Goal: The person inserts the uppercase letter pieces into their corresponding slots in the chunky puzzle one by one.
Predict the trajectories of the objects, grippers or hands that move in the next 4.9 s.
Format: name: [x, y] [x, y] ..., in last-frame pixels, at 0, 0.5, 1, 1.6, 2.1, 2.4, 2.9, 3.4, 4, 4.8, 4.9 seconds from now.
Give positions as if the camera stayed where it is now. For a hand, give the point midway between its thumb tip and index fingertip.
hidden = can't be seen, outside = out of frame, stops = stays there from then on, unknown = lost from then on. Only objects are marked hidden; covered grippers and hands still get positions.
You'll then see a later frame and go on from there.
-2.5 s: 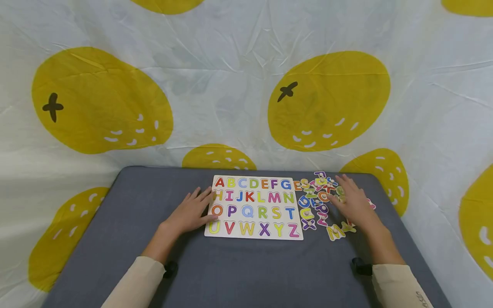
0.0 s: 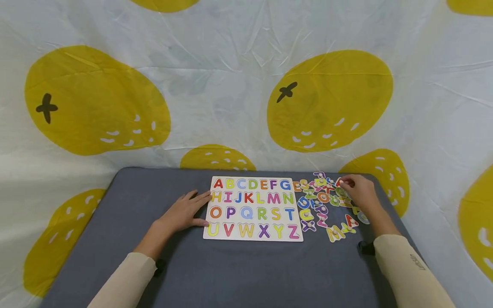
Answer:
red letter A piece: [340, 182] [314, 186] [288, 185] [256, 186] [237, 185] [226, 184] [219, 183] stops
right hand: [347, 183] [321, 186] [294, 186] [261, 186] [241, 184] [229, 185] [224, 183] [221, 183] [223, 182] [256, 179] [264, 179]

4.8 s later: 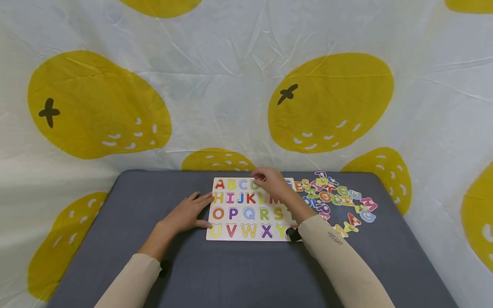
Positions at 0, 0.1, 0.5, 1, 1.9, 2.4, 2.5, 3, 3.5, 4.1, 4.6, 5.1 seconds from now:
yellow letter B piece: [321, 181] [321, 181] hidden hidden [321, 181] [310, 178] [306, 179] [275, 182] [250, 182] [232, 183] stops
right hand: [257, 179] [265, 179] [297, 178] [326, 179] [330, 182] [318, 177] [313, 178] [280, 182] [253, 181] [235, 183] [234, 183] [239, 180]

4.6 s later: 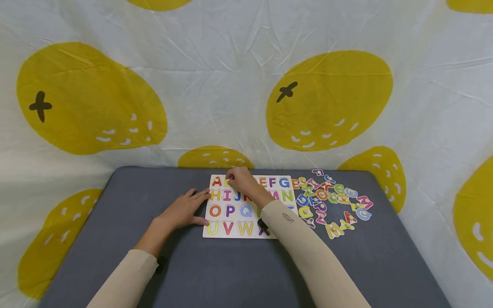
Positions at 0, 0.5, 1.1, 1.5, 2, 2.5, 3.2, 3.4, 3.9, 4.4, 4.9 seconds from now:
light blue letter C piece: [351, 192] [351, 192] [351, 192] [351, 192] [351, 192] [351, 192] [350, 193] [350, 191] [339, 189] [316, 188] [292, 187]
right hand: [231, 181] [237, 178] [266, 177] [291, 181] [327, 184] [356, 188] [357, 193] [358, 191] [347, 190] [323, 188] [299, 188]

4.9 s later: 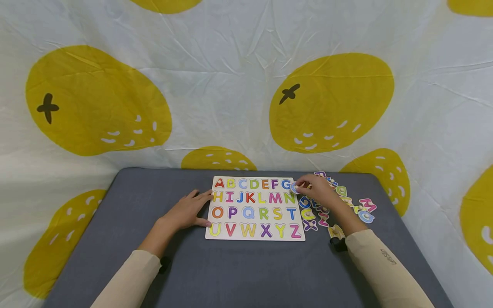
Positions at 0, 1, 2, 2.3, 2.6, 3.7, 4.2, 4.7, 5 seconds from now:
light blue letter C piece: [294, 187] [253, 185] [243, 183] stops
right hand: [301, 189] [258, 186] [247, 184] [247, 184] [255, 179] [326, 185] [344, 192] stops

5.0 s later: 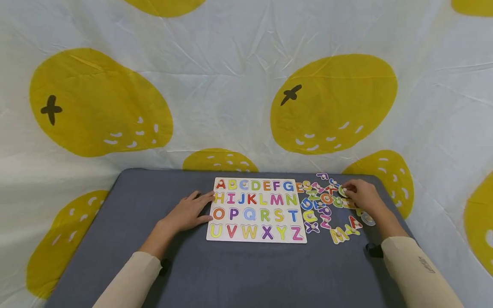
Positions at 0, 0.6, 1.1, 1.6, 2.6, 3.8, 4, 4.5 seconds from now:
green letter D piece: [343, 192] [324, 189] [301, 189] [275, 188] [255, 184] stops
right hand: [348, 190] [330, 190] [306, 190] [282, 188] [259, 186] [272, 183] [283, 182] [311, 183]

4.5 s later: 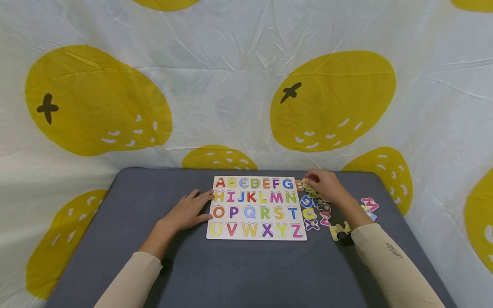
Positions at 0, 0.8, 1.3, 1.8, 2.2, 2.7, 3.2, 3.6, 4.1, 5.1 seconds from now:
orange letter E piece: [299, 185] [299, 184] [294, 183] [275, 185] [267, 183] stops
right hand: [311, 181] [304, 185] [298, 183] [279, 185] [270, 185] [270, 184] [270, 183] [289, 176] [324, 172] [329, 175]

